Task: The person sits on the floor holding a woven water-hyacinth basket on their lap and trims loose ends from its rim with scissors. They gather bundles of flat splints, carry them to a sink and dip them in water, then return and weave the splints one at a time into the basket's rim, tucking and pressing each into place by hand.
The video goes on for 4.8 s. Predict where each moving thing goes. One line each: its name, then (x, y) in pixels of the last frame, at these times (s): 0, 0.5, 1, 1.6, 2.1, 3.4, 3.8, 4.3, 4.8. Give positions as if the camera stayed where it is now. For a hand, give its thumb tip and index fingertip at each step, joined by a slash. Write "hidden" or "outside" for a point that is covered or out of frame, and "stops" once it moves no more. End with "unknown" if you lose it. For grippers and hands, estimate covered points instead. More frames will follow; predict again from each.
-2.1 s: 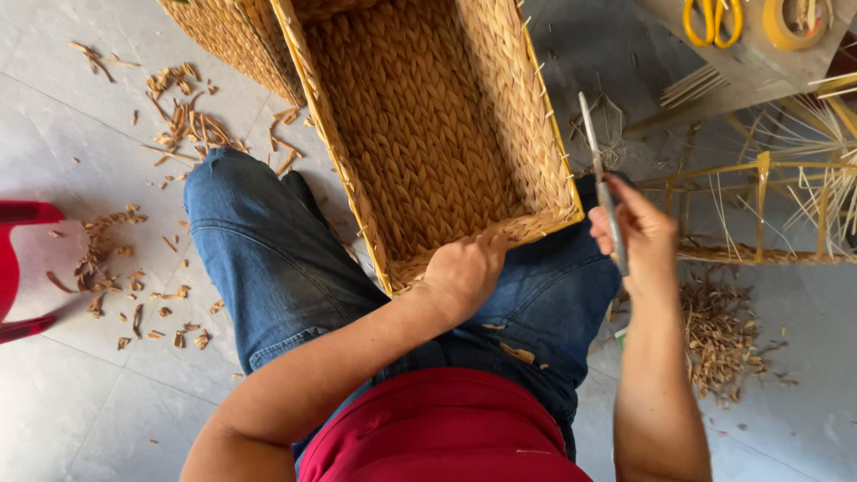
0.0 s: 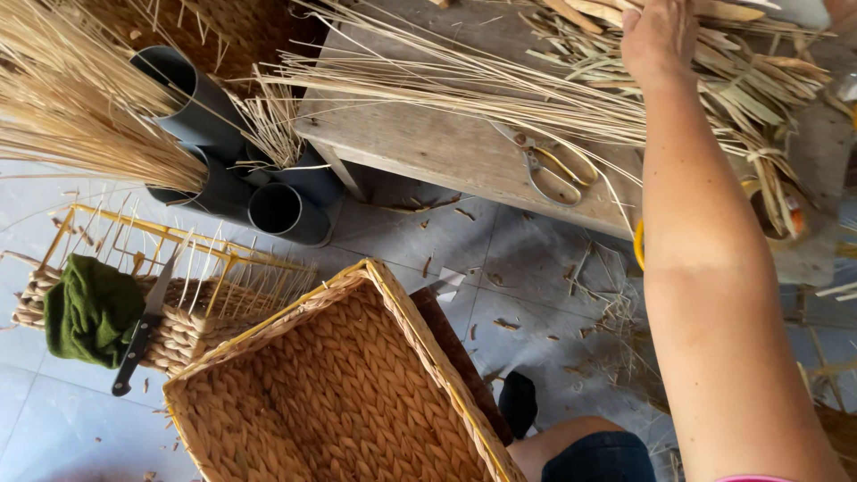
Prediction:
large tied bundle of flat splints: (629, 13) (696, 21) (843, 38) outside outside outside outside outside outside

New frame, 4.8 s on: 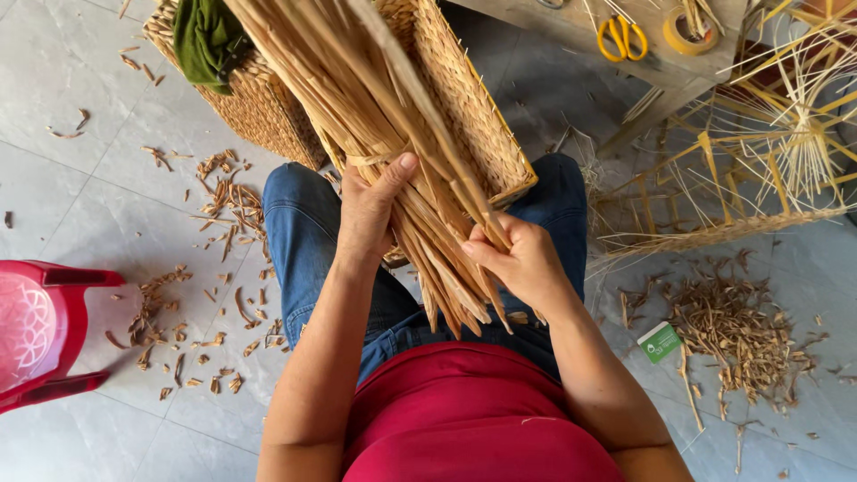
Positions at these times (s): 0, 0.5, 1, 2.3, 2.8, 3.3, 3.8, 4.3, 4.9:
large tied bundle of flat splints: (375, 147) (344, 145) (309, 143) (344, 148) (263, 150) (359, 154) (378, 160) stops
handful of flat splints: (442, 154) (480, 155) (663, 199) (496, 165) (653, 188) (514, 166) (483, 174) (504, 177) (501, 185)
left hand: (409, 155)/(402, 140) (371, 148)/(374, 136) (331, 146)/(343, 140) (366, 162)/(372, 138) (279, 154)/(297, 143) (389, 167)/(386, 143) (408, 181)/(412, 159) stops
right hand: (463, 245)/(474, 244) (504, 268)/(506, 268) (627, 299)/(616, 291) (482, 252)/(478, 245) (621, 245)/(609, 240) (491, 235)/(486, 230) (464, 244)/(461, 235) (495, 242)/(482, 235) (489, 268)/(490, 262)

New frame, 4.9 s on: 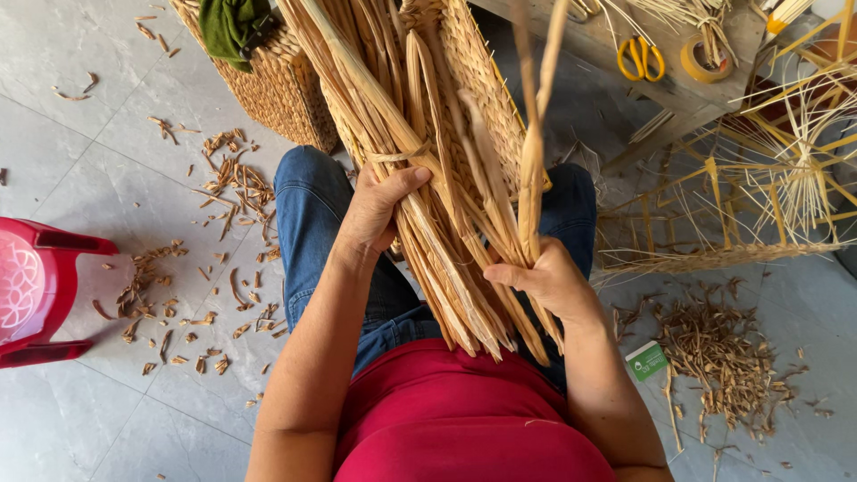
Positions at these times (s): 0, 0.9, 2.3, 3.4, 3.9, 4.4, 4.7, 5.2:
large tied bundle of flat splints: (392, 150) (258, 123) outside outside outside hidden hidden hidden
handful of flat splints: (516, 187) (649, 205) (633, 182) (688, 155) (791, 326) outside outside outside
left hand: (422, 173)/(425, 150) (309, 136)/(314, 121) outside (556, 175)/(543, 200) (622, 248)/(604, 261) outside outside outside
right hand: (497, 268)/(497, 262) (637, 260)/(627, 255) (573, 196)/(571, 198) (695, 80)/(663, 93) outside outside outside outside

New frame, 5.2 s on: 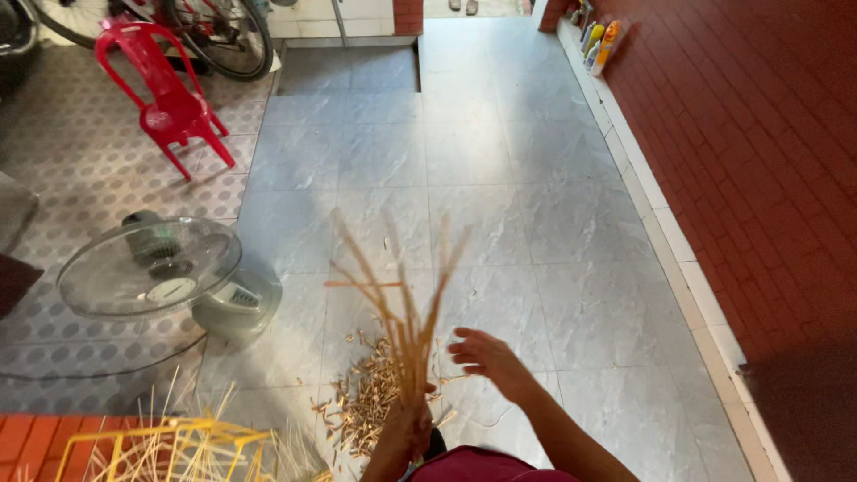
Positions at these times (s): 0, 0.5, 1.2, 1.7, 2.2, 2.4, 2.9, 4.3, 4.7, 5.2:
handful of flat splints: (408, 335) (477, 235) (309, 131) (315, 13) outside outside outside outside stops
left hand: (421, 396)/(433, 396) (431, 283)/(430, 300) (318, 149)/(329, 155) (321, 32)/(331, 38) outside outside outside outside outside outside
right hand: (476, 341)/(461, 335) (497, 202)/(491, 202) (429, 97)/(423, 100) (444, 71)/(443, 74) outside outside outside outside outside outside

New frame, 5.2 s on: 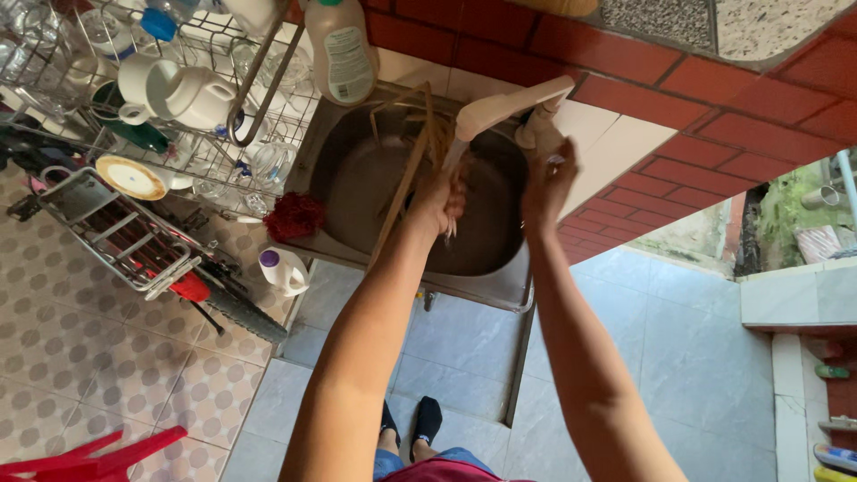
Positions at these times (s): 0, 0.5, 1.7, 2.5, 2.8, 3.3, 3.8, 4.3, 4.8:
handful of flat splints: (426, 154) (410, 215) (372, 257) (392, 282) (408, 277) (333, 305) (173, 217) outside outside
left hand: (456, 162)/(462, 173) (407, 260)/(406, 288) (302, 341)/(311, 340) (375, 335)/(381, 333) (405, 330)/(399, 331) (390, 447)/(378, 423) outside outside outside
right hand: (527, 156)/(551, 143) (436, 152)/(430, 158) (487, 149)/(486, 151) (550, 128)/(561, 117) (527, 181)/(524, 176) (360, 369)/(357, 365) (339, 304)/(335, 298) (349, 472)/(350, 470) outside

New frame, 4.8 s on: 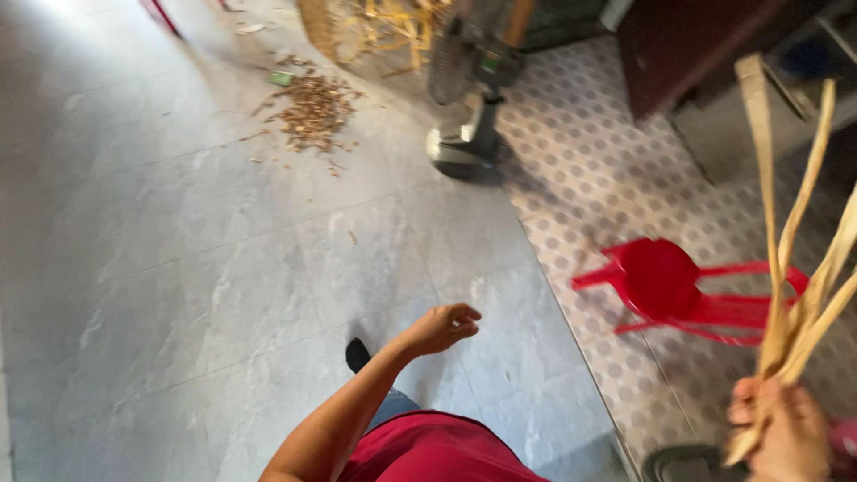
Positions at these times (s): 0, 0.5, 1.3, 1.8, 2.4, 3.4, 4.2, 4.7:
handful of flat splints: (797, 281) (512, 203) (159, 107) (97, 31) outside outside outside outside
left hand: (473, 328)/(475, 316) (310, 243)/(316, 240) (155, 101)/(164, 102) (51, 14)/(78, 29) outside outside outside outside
right hand: (753, 379)/(738, 389) (468, 300)/(465, 313) (262, 109)/(262, 116) (165, 36)/(164, 38) outside outside outside outside

